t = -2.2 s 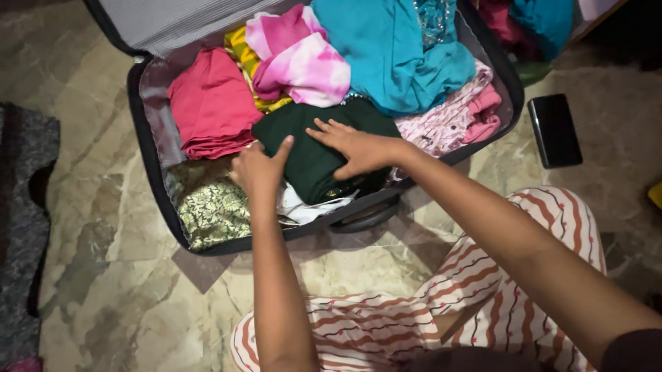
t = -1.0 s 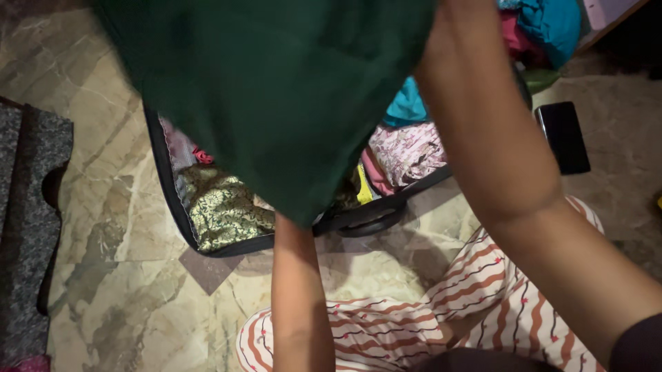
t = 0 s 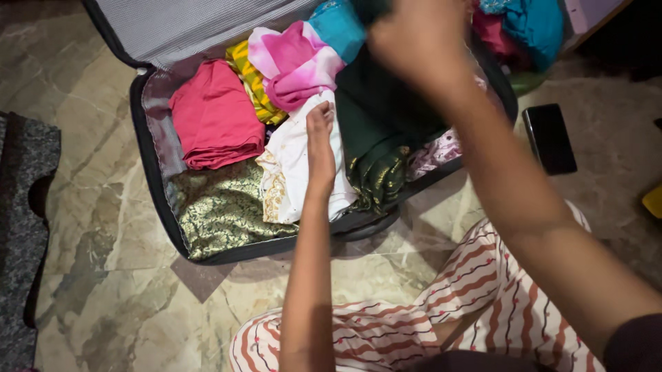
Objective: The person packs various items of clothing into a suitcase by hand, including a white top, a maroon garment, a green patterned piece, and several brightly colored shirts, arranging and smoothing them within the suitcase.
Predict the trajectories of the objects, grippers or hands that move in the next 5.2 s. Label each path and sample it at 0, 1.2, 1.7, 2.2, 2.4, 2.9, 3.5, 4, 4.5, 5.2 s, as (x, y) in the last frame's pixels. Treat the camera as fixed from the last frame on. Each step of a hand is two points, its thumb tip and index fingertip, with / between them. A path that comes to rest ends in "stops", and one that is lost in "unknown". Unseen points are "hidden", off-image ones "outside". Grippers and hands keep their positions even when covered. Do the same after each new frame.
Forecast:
dark green garment with gold trim: (385, 119) (366, 111) (330, 59) (296, 81) (285, 89) (241, 77) (203, 122) stops
white embroidered top: (295, 165) (295, 165) (295, 165) (295, 165) (295, 165) (295, 165) (295, 165) (335, 155) (340, 161) (339, 160)
left hand: (319, 114)/(324, 102) (321, 130)/(328, 118) (285, 125)/(299, 116) (274, 130)/(296, 112) (239, 147)/(256, 113) (182, 87)/(192, 81) (220, 110)/(219, 109) (328, 159)/(306, 144) (324, 151)/(319, 149) (277, 131)/(275, 132)
right hand: (343, 57)/(366, 25) (398, 109)/(411, 82) outside unknown

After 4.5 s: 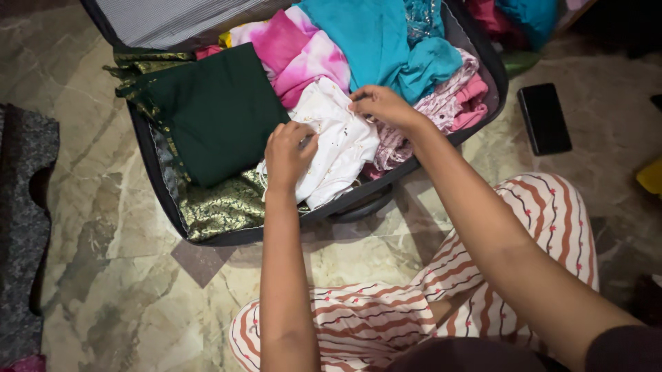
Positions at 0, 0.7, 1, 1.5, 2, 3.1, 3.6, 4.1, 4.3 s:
white embroidered top: (329, 143) (328, 141) (350, 58) (335, 55) (318, 133) (325, 162) (332, 154) stops
bright blue garment with beaded trim: (531, 19) (531, 19) (531, 19) (531, 19) (531, 19) (531, 19) (531, 19) (531, 19) outside
left hand: (317, 137)/(313, 135) (269, 117)/(267, 118) (261, 115)/(257, 118) (268, 112)/(266, 122) (260, 112)/(259, 115) (302, 90)/(282, 73) stops
right hand: (353, 111)/(349, 104) (347, 129)/(346, 117) (417, 47)/(411, 27) (398, 28)/(414, 25) (348, 171)/(333, 151) (308, 144)/(298, 108) (328, 60)/(325, 34) unknown

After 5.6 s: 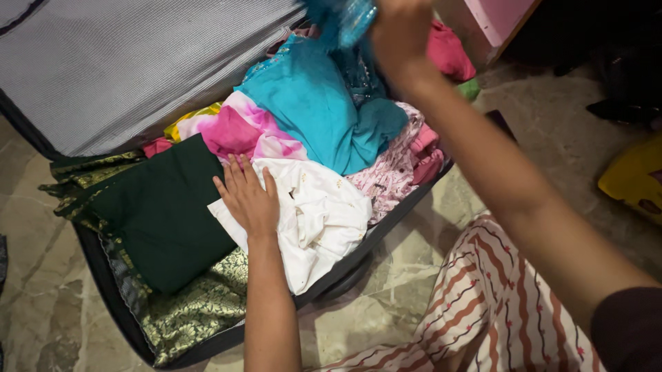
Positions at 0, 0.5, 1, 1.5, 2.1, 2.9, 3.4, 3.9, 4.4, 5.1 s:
bright blue garment with beaded trim: (341, 19) (258, 141) (253, 131) stops
left hand: (265, 169)/(240, 155) (251, 182)/(228, 174) (263, 162)/(242, 145) (268, 162)/(252, 147) (266, 162)/(249, 146) stops
right hand: (357, 20)/(350, 5) (267, 175)/(239, 148) (265, 161)/(252, 129) stops

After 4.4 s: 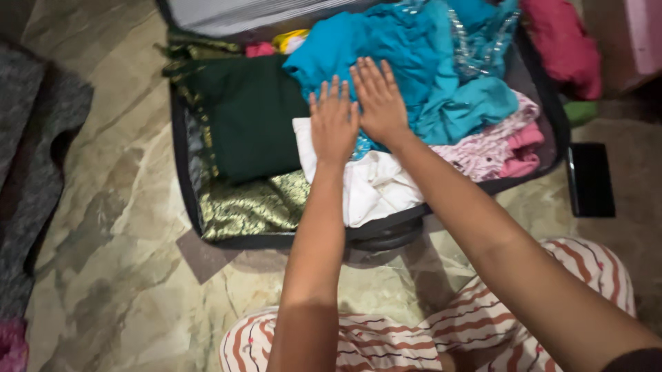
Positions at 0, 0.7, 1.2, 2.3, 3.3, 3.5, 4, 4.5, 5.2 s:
coral pink garment with drawstring: (564, 46) (564, 46) (566, 31) hidden (462, 53) (466, 51) (483, 47) (475, 60) (475, 60)
left hand: (356, 104)/(346, 82) (357, 102)/(344, 81) (358, 102)/(345, 80) (357, 103)/(345, 81) (377, 93)/(366, 79) (452, 78)/(443, 50) (454, 62)/(442, 26) (409, 66)/(386, 37) (394, 122)/(383, 67)
right hand: (355, 102)/(356, 66) (420, 44)/(426, 21) (522, 47)/(586, 6) unknown

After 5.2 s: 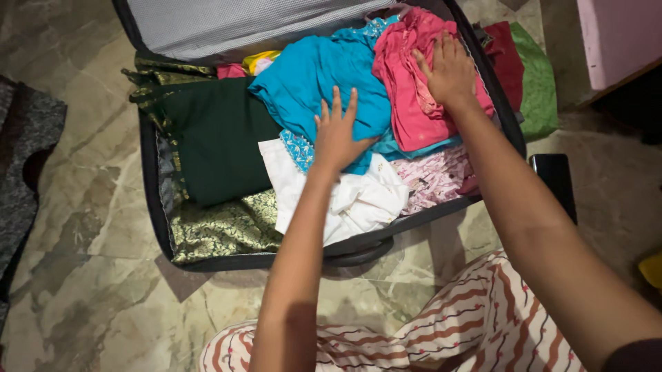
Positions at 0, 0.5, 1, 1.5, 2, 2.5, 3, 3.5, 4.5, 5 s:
white embroidered top: (341, 198) (341, 198) (341, 198) (341, 198) (341, 198) (341, 198) (341, 198) (341, 198) (348, 190) (336, 166)
bright blue garment with beaded trim: (321, 93) (321, 91) (265, 81) (207, 162) (226, 164) (218, 165) (219, 166) (214, 156) stops
left hand: (363, 139)/(350, 88) (366, 132)/(347, 80) (230, 80)/(229, 32) (236, 234)/(232, 185) (221, 133)/(200, 107) (217, 125)/(200, 107) (214, 107)/(196, 90) (292, 148)/(267, 124) (321, 184)/(311, 171) (274, 165)/(273, 162)
right hand: (416, 56)/(441, 33) (422, 53)/(446, 35) (337, 71)/(314, 87) (256, 127)/(248, 129) (207, 140)/(199, 106) (213, 135)/(208, 108) (216, 134)/(214, 107) (289, 158)/(288, 125) (372, 229)/(340, 174) (362, 166)/(355, 153)

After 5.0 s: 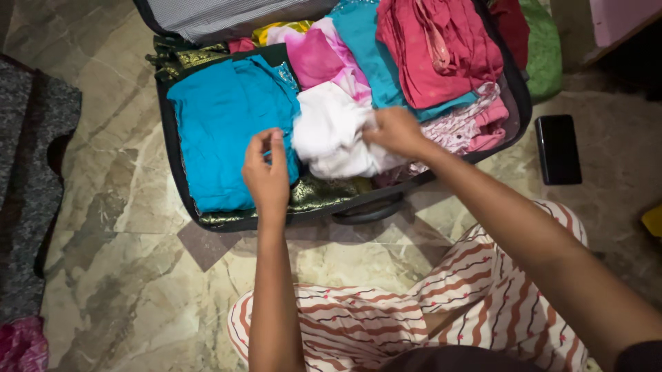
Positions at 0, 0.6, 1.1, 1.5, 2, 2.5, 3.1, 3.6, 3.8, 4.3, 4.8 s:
white embroidered top: (336, 129) (275, 18) (305, 49) (312, 54) (319, 62) (320, 53) stops
coral pink garment with drawstring: (440, 46) (440, 46) (440, 46) (440, 46) (440, 46) (440, 46) (458, 34) (461, 26) (355, 66) (352, 162) (349, 163)
left hand: (277, 134)/(276, 133) (250, 57)/(267, 48) (307, 33)/(289, 11) (307, 39)/(298, 38) (310, 50)/(299, 45) (302, 51)/(298, 38) (299, 93)/(302, 89) (311, 89)/(346, 98) (278, 92)/(319, 96) (350, 139)/(328, 105) (364, 88)/(341, 47)
right hand: (365, 136)/(357, 123) (325, 5)/outside (310, 56)/(305, 33) (311, 52)/(309, 33) (319, 32)/(330, 5) (384, 37)/outside (448, 23)/outside (486, 7)/(478, 0) (439, 81)/(414, 61) (372, 149)/(359, 131) (378, 92)/(386, 11)

